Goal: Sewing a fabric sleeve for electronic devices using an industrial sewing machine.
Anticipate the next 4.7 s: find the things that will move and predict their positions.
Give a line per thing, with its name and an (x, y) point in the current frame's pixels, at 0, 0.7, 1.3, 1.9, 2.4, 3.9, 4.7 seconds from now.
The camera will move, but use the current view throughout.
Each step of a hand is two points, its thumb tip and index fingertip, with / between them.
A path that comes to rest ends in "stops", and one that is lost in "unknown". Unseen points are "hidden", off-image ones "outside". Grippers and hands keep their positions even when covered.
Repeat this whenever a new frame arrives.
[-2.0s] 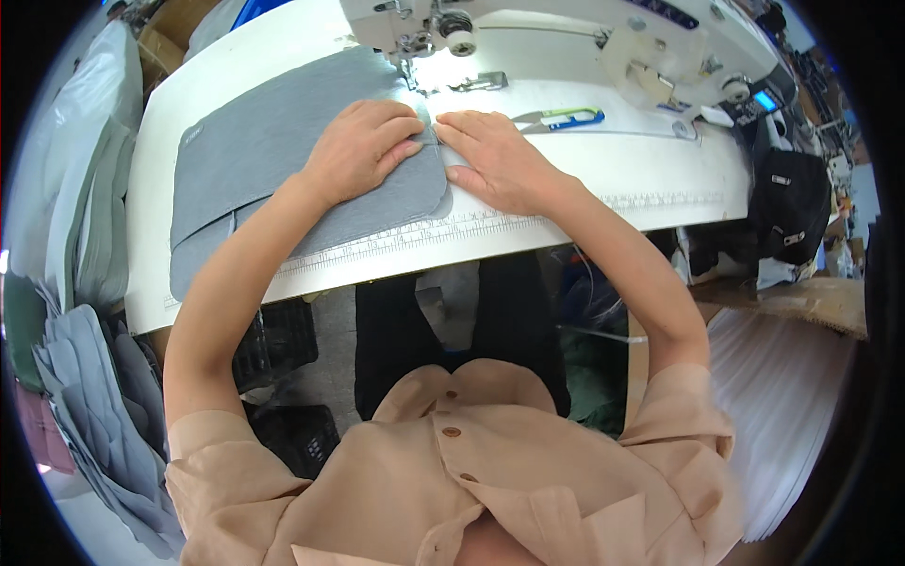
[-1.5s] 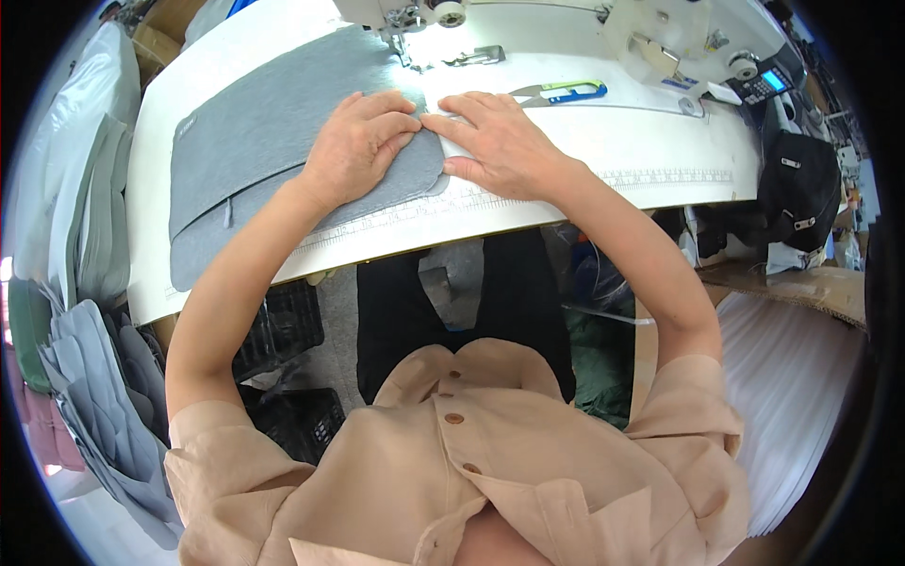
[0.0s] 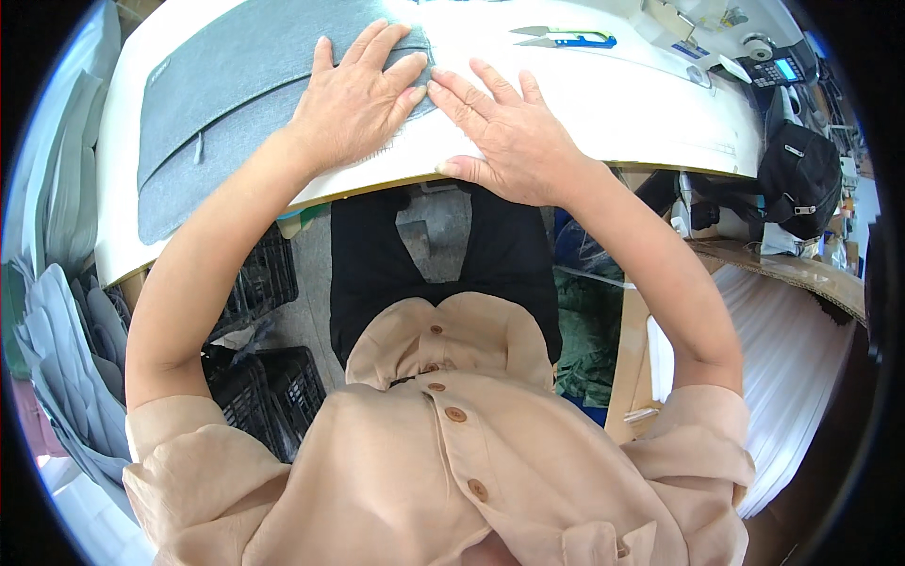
gray fabric sleeve with pocket and pull tab: (269, 99) (256, 50) (263, 47) (260, 53) (254, 29) (271, 140) (363, 95)
left hand: (410, 90)/(416, 58) (397, 45)/(402, 26) (360, 62)/(391, 37) (371, 67)/(401, 37) (369, 38)/(389, 18) (393, 25)/(390, 14) (408, 0)/outside
right hand: (440, 157)/(438, 86) (421, 107)/(425, 49) (420, 89)/(430, 44) (424, 80)/(426, 41) (405, 46)/(413, 17) (417, 41)/(406, 17) (504, 114)/(458, 59)

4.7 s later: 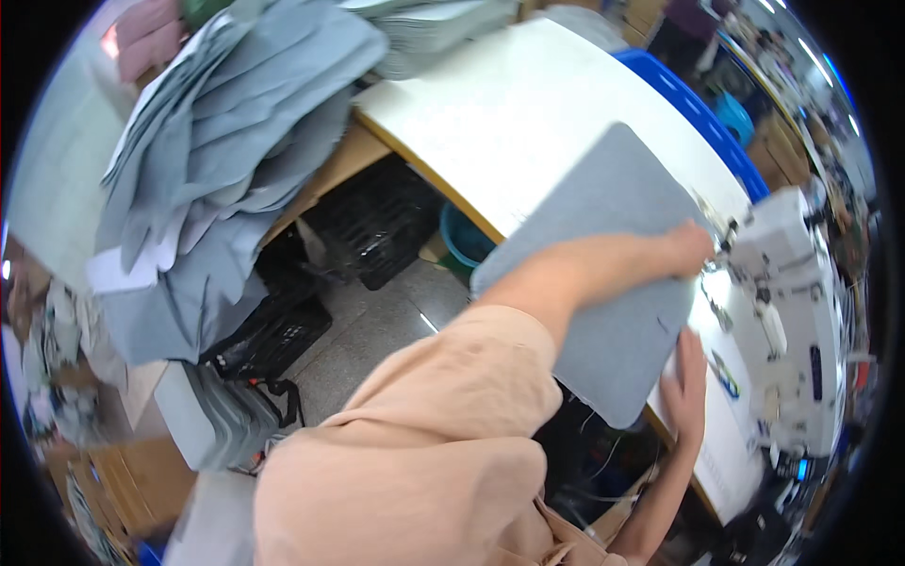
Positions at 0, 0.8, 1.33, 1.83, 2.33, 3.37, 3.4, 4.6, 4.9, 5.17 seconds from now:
gray fabric sleeve with pocket and pull tab: (601, 269) (658, 109) stops
gray fabric front panel with MOCA logo and white lining: hidden (153, 102) (147, 20) (581, 198) (609, 148) (564, 252) (565, 250) (574, 272) (556, 267) (553, 268)
left hand: (690, 264)/(689, 259) (175, 71)/(177, 55) (149, 42)/(151, 40) (550, 265)/(561, 258) (555, 249)/(574, 239) (570, 184)/(590, 189) (575, 174)/(592, 178) (656, 261)/(637, 244) stops
right hand: (668, 382)/(683, 334) (674, 220)/(679, 192) (656, 210)/(654, 205) (690, 174)/(660, 171) (576, 218)/(588, 210) (638, 345)/(659, 301) (653, 334)/(681, 288) (624, 372)/(639, 383) (613, 330)/(636, 332) (556, 376)/(571, 355)

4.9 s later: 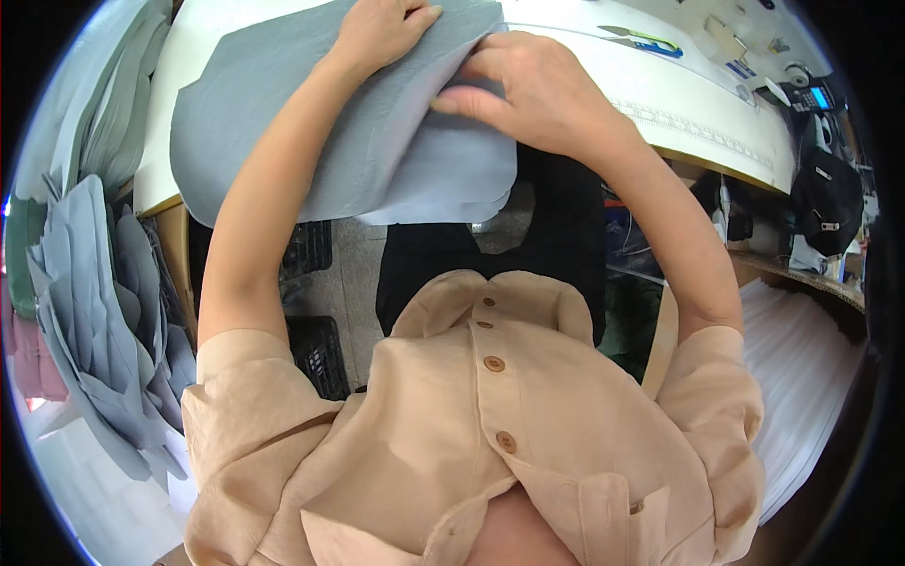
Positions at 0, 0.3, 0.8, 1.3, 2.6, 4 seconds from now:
gray fabric front panel with MOCA logo and white lining: (346, 120) (347, 123) (345, 106) (339, 83) (390, 79) (354, 88)
left hand: (431, 14)/(411, 19) (434, 10)/(413, 16) (441, 5)/(423, 9) outside (472, 25)/(482, 18) (482, 35)/(475, 25)
right hand: (439, 109)/(478, 85) (449, 200)/(441, 168) (394, 169)/(384, 153) (375, 131)/(377, 121) (452, 246)/(456, 236) (516, 63)/(505, 33)

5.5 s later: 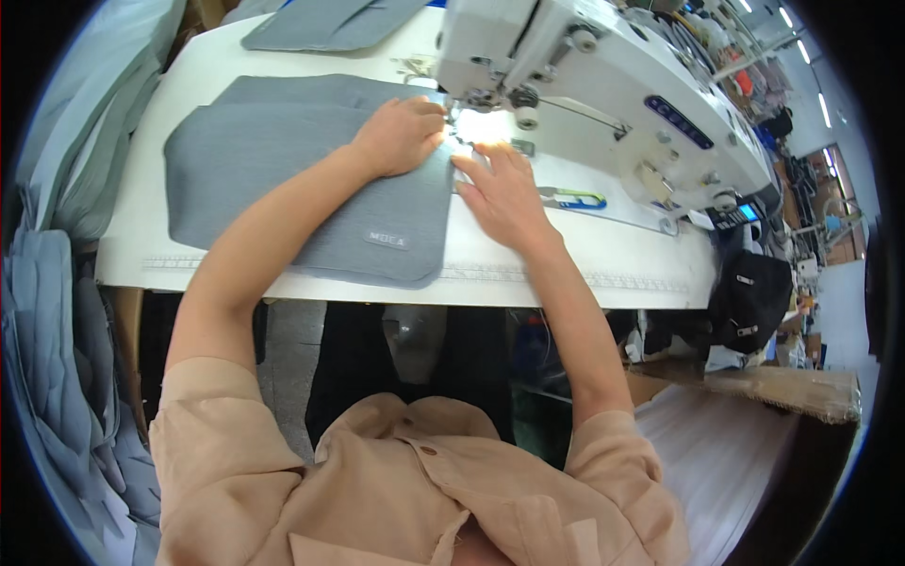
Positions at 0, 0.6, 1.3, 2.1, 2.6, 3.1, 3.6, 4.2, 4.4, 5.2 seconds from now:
gray fabric front panel with MOCA logo and white lining: (311, 177) (298, 229) (303, 273) (320, 280) (313, 296) (318, 292) (328, 286) (330, 294) (332, 297) (308, 224)
left hand: (437, 135)/(441, 127) (428, 230)/(430, 201) (247, 139)/(252, 138) (242, 165)/(240, 150) (299, 134)/(301, 128) (311, 135)/(317, 127) (325, 137)/(328, 131) (331, 150)/(328, 144) (331, 154)/(324, 149) (374, 115)/(373, 112)
right hand: (463, 189)/(462, 162) (451, 197)/(441, 174) (329, 206)/(315, 167) (330, 222)/(325, 179) (343, 226)/(337, 200) (334, 156)/(334, 150) (342, 148)/(335, 142) (344, 150)/(340, 144) (344, 151)/(345, 151) (386, 124)/(386, 126)

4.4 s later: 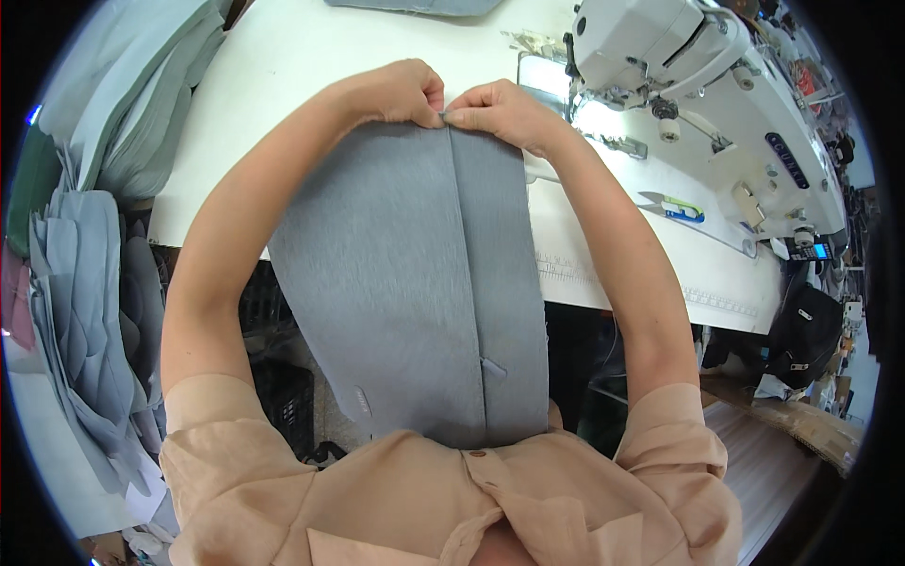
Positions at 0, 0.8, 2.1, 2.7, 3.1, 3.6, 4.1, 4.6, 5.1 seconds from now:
gray fabric front panel with MOCA logo and white lining: (424, 276) (401, 196) (390, 142) (421, 94) (394, 79) (398, 65) (388, 145) (371, 149) (430, 6)
plain light gray backing panel: hidden hidden hidden hidden hidden (106, 93) (137, 64) (125, 71) (109, 107)
left hand: (434, 124)/(427, 118) (482, 88)/(480, 85) (516, 139)/(522, 134) (552, 124)/(554, 124) (538, 110)/(547, 110) (294, 35)/(307, 16) (141, 94)/(140, 88) (117, 84)/(120, 86) (193, 86)/(197, 88)
right hand: (450, 123)/(448, 122) (495, 99)/(492, 101) (559, 168)/(545, 152) (580, 154)/(572, 140) (574, 153)/(570, 137) (456, 133)/(430, 86) (434, 189)/(418, 174) (446, 184)/(415, 162) (475, 81)/(484, 84)

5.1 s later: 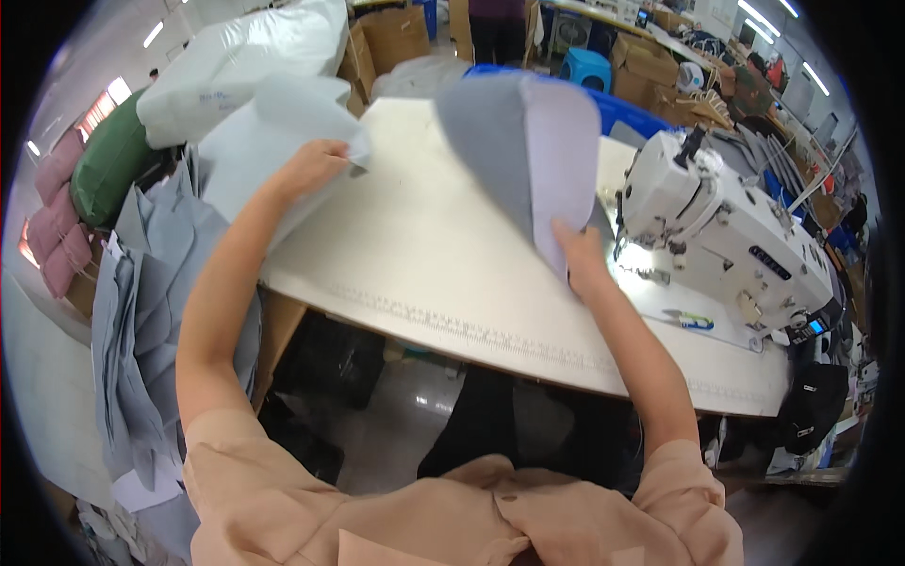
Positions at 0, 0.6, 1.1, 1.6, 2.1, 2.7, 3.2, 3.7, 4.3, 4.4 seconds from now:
gray fabric front panel with MOCA logo and white lining: (526, 156) (568, 163) (556, 182) (569, 190) (373, 244) (471, 323) (475, 308) (480, 304) (486, 307) (488, 307)
plain light gray backing panel: (276, 149) (352, 283) (344, 261) (434, 254) (477, 355) (525, 389) (525, 389) (539, 380) (555, 329) (556, 329)
left hand: (338, 166)/(339, 168) (365, 242)/(350, 221) (345, 253)/(344, 248) (456, 295)/(439, 284) (486, 318)/(482, 288) (551, 232)/(547, 215) (546, 211)/(535, 203) (555, 204)/(544, 198) (564, 208)/(555, 202) (563, 206)/(554, 202)
right hand: (553, 222)/(557, 223) (572, 191)/(588, 194) (566, 198)/(566, 197) (575, 199)/(587, 194) (524, 249)/(507, 224) (515, 335)/(490, 334) (529, 319)/(512, 293) (545, 322)/(561, 286) (497, 404)/(483, 373) (492, 409)/(476, 372)

